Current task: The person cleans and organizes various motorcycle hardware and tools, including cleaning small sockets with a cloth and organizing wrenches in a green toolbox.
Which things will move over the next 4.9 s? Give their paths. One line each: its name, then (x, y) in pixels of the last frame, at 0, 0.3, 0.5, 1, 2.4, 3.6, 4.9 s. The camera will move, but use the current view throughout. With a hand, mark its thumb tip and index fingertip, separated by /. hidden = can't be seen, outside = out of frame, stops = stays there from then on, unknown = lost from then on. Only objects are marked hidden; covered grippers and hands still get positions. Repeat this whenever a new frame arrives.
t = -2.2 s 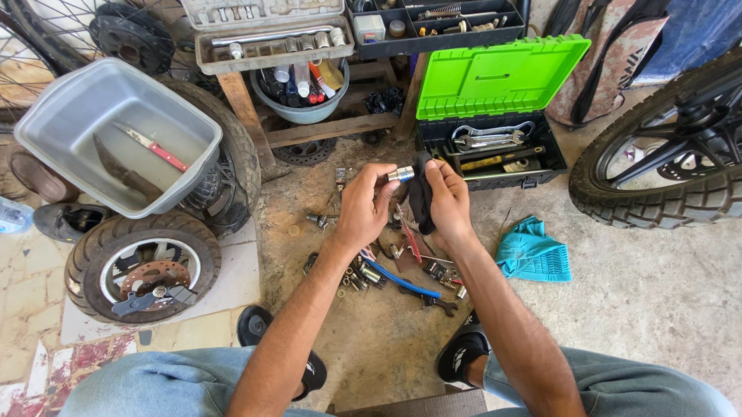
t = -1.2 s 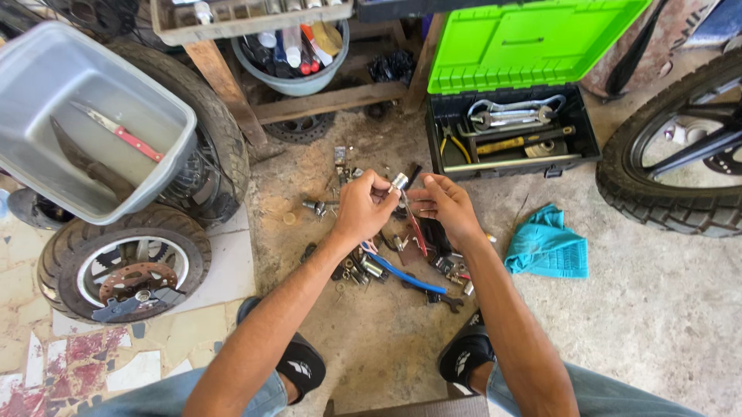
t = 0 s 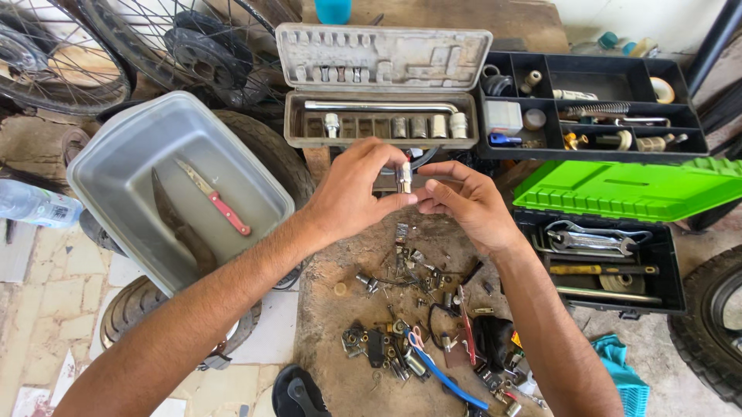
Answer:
small chrome socket: (403, 177) (394, 134) (391, 133) (386, 134) (380, 125) stops
chrome double-ended ring wrench: (464, 310) (464, 310) (464, 310) (464, 310) (464, 310) (478, 301) (496, 323)
left hand: (411, 203)/(401, 162) (402, 162)/(390, 126) (398, 161)/(389, 123) (399, 167)/(387, 131) (463, 295)/(462, 267) (436, 311)/(425, 302) (482, 319)/(491, 332)
right hand: (433, 184)/(423, 173) (429, 169)/(423, 157) (431, 168)/(424, 158) (441, 172)/(435, 163) (532, 292)/(525, 280) (468, 333)/(479, 320) (535, 299)/(533, 308)

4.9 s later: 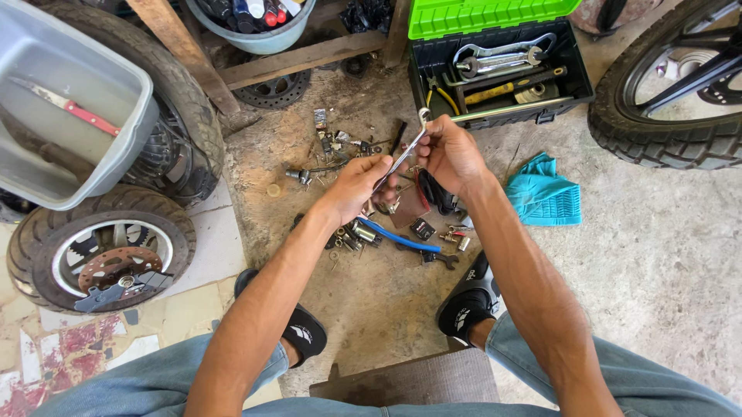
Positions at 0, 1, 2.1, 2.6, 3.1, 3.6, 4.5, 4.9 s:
black cloth: (438, 192) (444, 160) (405, 83) (407, 114) (436, 104) (405, 153) (435, 129) (444, 124)
chrome double-ended ring wrench: (400, 158) (369, 137) (382, 119) (382, 133) (361, 110) (378, 141) (398, 133) (365, 137)
left hand: (389, 160)/(402, 173) (366, 150)/(372, 138) (380, 146)/(377, 130) (375, 161)/(374, 145) (352, 137)/(367, 129) (365, 157)/(372, 146) (382, 164)/(383, 164) (373, 144)/(379, 145)
right hand: (430, 123)/(431, 133) (458, 141)/(437, 141) (394, 70)/(397, 54) (394, 90)/(397, 74) (461, 67)/(440, 57) (431, 101)/(392, 118) (455, 68)/(435, 92) (452, 98)/(449, 89)

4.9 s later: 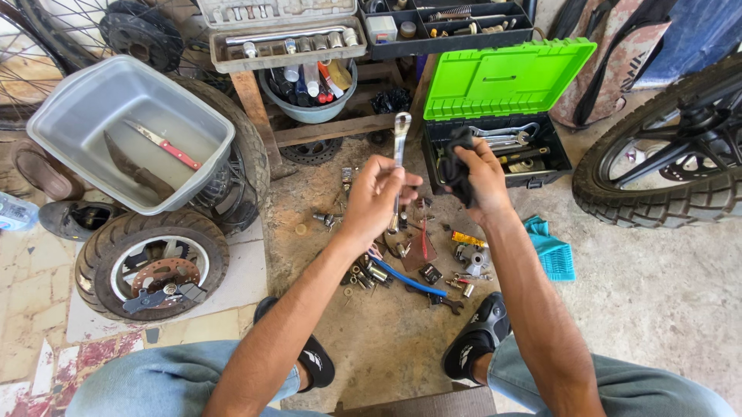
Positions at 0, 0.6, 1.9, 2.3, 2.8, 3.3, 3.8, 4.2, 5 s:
black cloth: (456, 166) (399, 185) (439, 180) (429, 187) (477, 169) (432, 176) (406, 200) (436, 190) (439, 193)
chrome double-ended ring wrench: (398, 168) (383, 163) (388, 155) (398, 169) (371, 146) (370, 149) (363, 150) (383, 160) (369, 161)
left hand: (403, 173)/(408, 175) (387, 161)/(392, 161) (378, 148)/(388, 143) (396, 167)/(402, 159) (355, 137)/(364, 134) (357, 140)/(364, 135) (355, 134)/(364, 127) (370, 152)/(388, 152) (366, 154)/(381, 155)
right hand: (462, 147)/(460, 141) (392, 189)/(398, 182) (428, 168)/(429, 166) (412, 174)/(433, 174) (469, 146)/(476, 144) (433, 172)/(428, 151) (409, 195)/(400, 181) (434, 191)/(425, 176) (448, 176)/(442, 168)

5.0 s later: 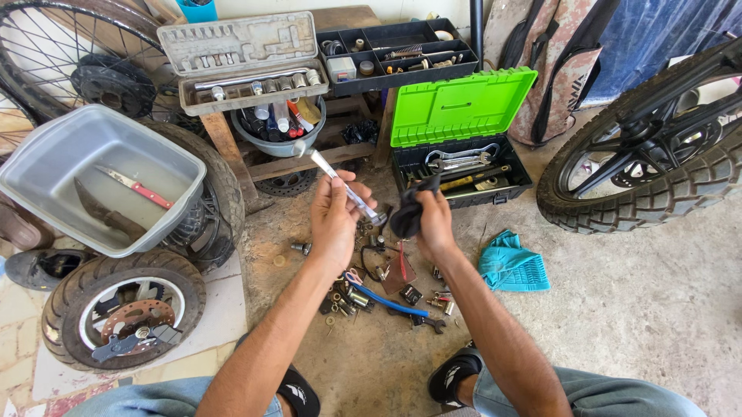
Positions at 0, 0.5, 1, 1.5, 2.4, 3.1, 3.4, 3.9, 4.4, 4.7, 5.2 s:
black cloth: (410, 210) (430, 150) (396, 202) (391, 201) (414, 202) (383, 257) stops
chrome double-ended ring wrench: (341, 184) (364, 186) (342, 204) (355, 210) (359, 209) (391, 195) (435, 175) (460, 156) stops
left hand: (337, 178)/(352, 178) (365, 189)/(370, 184) (363, 213)/(357, 204) (365, 213)/(365, 205) (367, 210)/(362, 208) (390, 200)/(388, 194) (433, 182)/(436, 172) (452, 163)/(449, 157) (449, 157)/(445, 154) (445, 162)/(444, 160) (449, 160)/(443, 152)
right hand: (420, 193)/(414, 187) (439, 160)/(438, 132) (394, 201)/(395, 187) (396, 205)/(396, 197) (417, 202)/(420, 198) (436, 203)/(440, 179) (465, 178)/(471, 184) (492, 157)/(493, 157) (486, 158)/(488, 152) (486, 160)/(487, 154) (486, 156)/(488, 148)

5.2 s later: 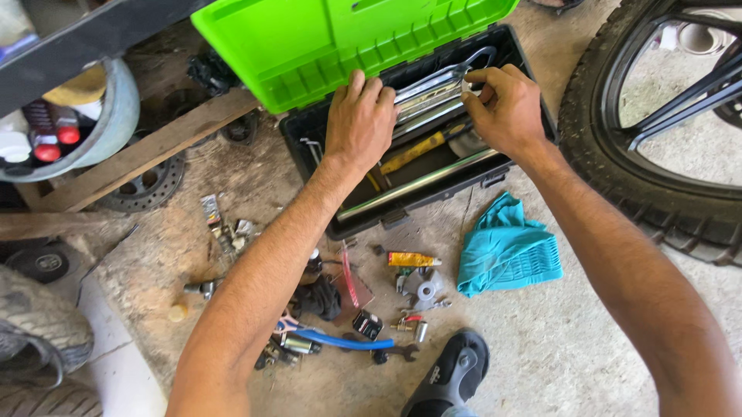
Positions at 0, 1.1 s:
chrome double-ended ring wrench: (412, 102) (398, 183)
left hand: (397, 111)/(384, 96) (269, 263)/(256, 260)
right hand: (466, 95)/(470, 77) (365, 287)/(359, 264)

